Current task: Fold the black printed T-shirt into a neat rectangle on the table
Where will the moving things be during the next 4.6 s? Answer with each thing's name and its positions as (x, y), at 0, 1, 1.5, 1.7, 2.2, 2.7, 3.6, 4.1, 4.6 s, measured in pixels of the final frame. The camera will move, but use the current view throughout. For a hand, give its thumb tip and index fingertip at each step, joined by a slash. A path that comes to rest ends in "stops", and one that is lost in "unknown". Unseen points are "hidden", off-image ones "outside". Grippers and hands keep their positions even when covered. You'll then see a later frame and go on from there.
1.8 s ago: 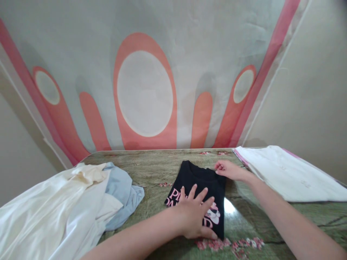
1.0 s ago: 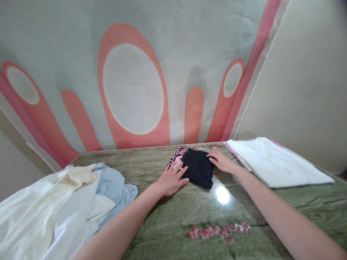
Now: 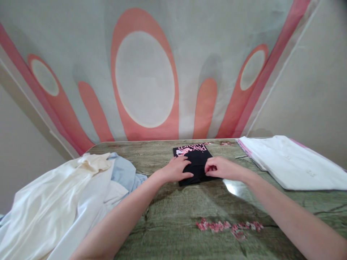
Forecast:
black Pink Panther T-shirt: (195, 164) (197, 164) (197, 165) (197, 165) (197, 164) (196, 165) (201, 182) stops
left hand: (194, 178)/(191, 165) (179, 185)/(186, 176) (183, 178)/(184, 172) (183, 177)/(184, 172) (188, 189)/(189, 178) (183, 187)/(187, 178) (178, 182)/(187, 179) (178, 203)/(184, 192) (177, 182)/(179, 180)
right hand: (208, 174)/(207, 175) (229, 181)/(217, 172) (229, 174)/(218, 173) (228, 174)/(219, 174) (229, 176)/(218, 173) (229, 173)/(219, 173) (234, 186)/(225, 183) (232, 190)/(223, 187) (224, 177)/(211, 168)

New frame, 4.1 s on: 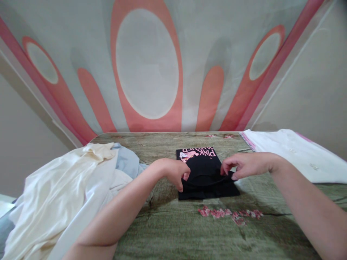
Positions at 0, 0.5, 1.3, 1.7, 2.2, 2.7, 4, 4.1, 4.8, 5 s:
black Pink Panther T-shirt: (203, 173) (203, 172) (200, 171) (195, 167) (196, 168) (210, 169) (210, 170) stops
left hand: (181, 191)/(187, 181) (180, 171)/(182, 169) (178, 128)/(176, 127) (172, 132)/(170, 133) (171, 139)/(167, 132) (172, 147)/(170, 144) (173, 138)/(171, 140) (173, 138)/(171, 140) (171, 138)/(168, 139) (170, 137)/(168, 140)
right hand: (235, 180)/(226, 177) (227, 167)/(214, 159) (221, 132)/(216, 130) (198, 129)/(198, 129) (200, 146)/(202, 139) (211, 149)/(209, 145) (201, 154)/(197, 146) (201, 153)/(197, 146) (203, 152)/(199, 147) (204, 151)/(201, 146)

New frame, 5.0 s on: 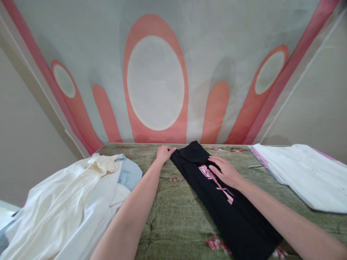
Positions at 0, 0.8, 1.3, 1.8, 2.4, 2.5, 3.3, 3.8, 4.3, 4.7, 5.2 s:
left hand: (175, 149)/(173, 152) (170, 151)/(169, 152) (170, 150)/(168, 150) (191, 156)/(188, 150) (192, 158)/(189, 151) (192, 158)/(189, 150) outside/(252, 222) outside/(263, 243) (214, 194)/(207, 171) (192, 166)/(192, 165) (197, 173)/(195, 160)
right hand: (212, 166)/(208, 161) (197, 168)/(200, 171) (199, 169)/(200, 170) (232, 205)/(239, 209) (242, 212)/(242, 207) (244, 216)/(242, 209) (253, 220)/(249, 212) (248, 206)/(249, 206) (232, 207)/(220, 188) (238, 189)/(229, 177) (241, 193)/(235, 179)

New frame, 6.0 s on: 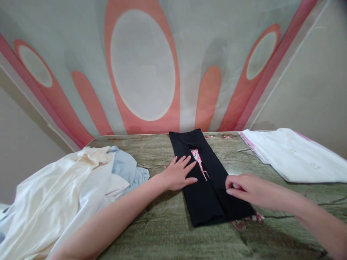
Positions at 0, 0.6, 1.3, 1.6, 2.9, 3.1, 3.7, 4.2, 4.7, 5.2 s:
black Pink Panther T-shirt: (205, 175) (205, 175) (201, 178) (196, 184) (195, 183) (196, 192) (196, 182) (201, 160) stops
left hand: (197, 181)/(197, 163) (217, 222)/(223, 200) (217, 235)/(221, 217) (204, 203)/(204, 204) (195, 177)/(197, 163) (201, 196)/(203, 180) (199, 183)/(203, 168) (185, 169)/(190, 163) (182, 173)/(187, 164) (181, 173)/(187, 165)
right hand: (229, 191)/(231, 194) (219, 182)/(217, 182) (218, 189)/(216, 193) (213, 214)/(210, 215) (212, 134)/(209, 134) (205, 138)/(205, 140) (213, 136)/(218, 139) (229, 136)/(233, 137) (232, 138)/(232, 139) (232, 138)/(233, 138)

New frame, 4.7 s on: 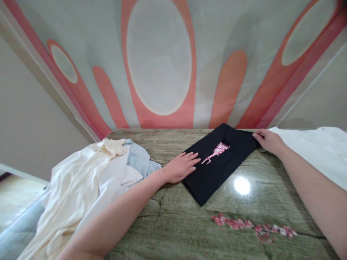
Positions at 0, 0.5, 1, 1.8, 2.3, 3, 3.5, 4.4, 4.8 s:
black Pink Panther T-shirt: (215, 158) (215, 157) (214, 157) (211, 159) (211, 160) (213, 160) (212, 161) (218, 159) (223, 165)
left hand: (195, 169)/(202, 161) (195, 170)/(201, 162) (199, 177)/(192, 175) (198, 177)/(194, 175) (197, 177)/(193, 175) (188, 170)/(196, 162) (171, 172)/(180, 162) (180, 178)/(187, 175) (188, 182)/(191, 181)
right hand: (254, 135)/(254, 136) (255, 135)/(255, 136) (260, 134)/(255, 134) (256, 136)/(254, 132) (233, 138)/(230, 136) (233, 139)/(230, 138) (219, 149)/(214, 145) (233, 191)/(219, 193) (249, 208)/(237, 210)

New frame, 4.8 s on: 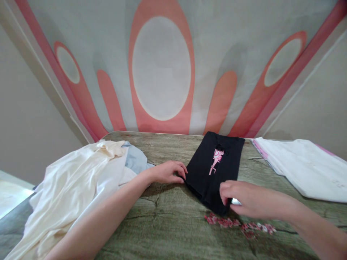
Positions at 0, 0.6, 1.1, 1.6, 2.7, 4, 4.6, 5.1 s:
black Pink Panther T-shirt: (215, 168) (216, 166) (216, 163) (217, 163) (195, 175) (189, 172) stops
left hand: (184, 183)/(187, 182) (189, 176)/(190, 176) (191, 166)/(190, 169) (192, 173)/(191, 174) (212, 175)/(212, 170) (243, 173)/(240, 162) (244, 177)/(238, 162) (233, 163)/(230, 155)
right hand: (237, 207)/(226, 209) (230, 204)/(229, 207) (240, 190)/(240, 192) (244, 198)/(240, 198) (244, 151)/(240, 145) (242, 156)/(241, 155) (244, 156)/(244, 155) (238, 155)/(236, 152)

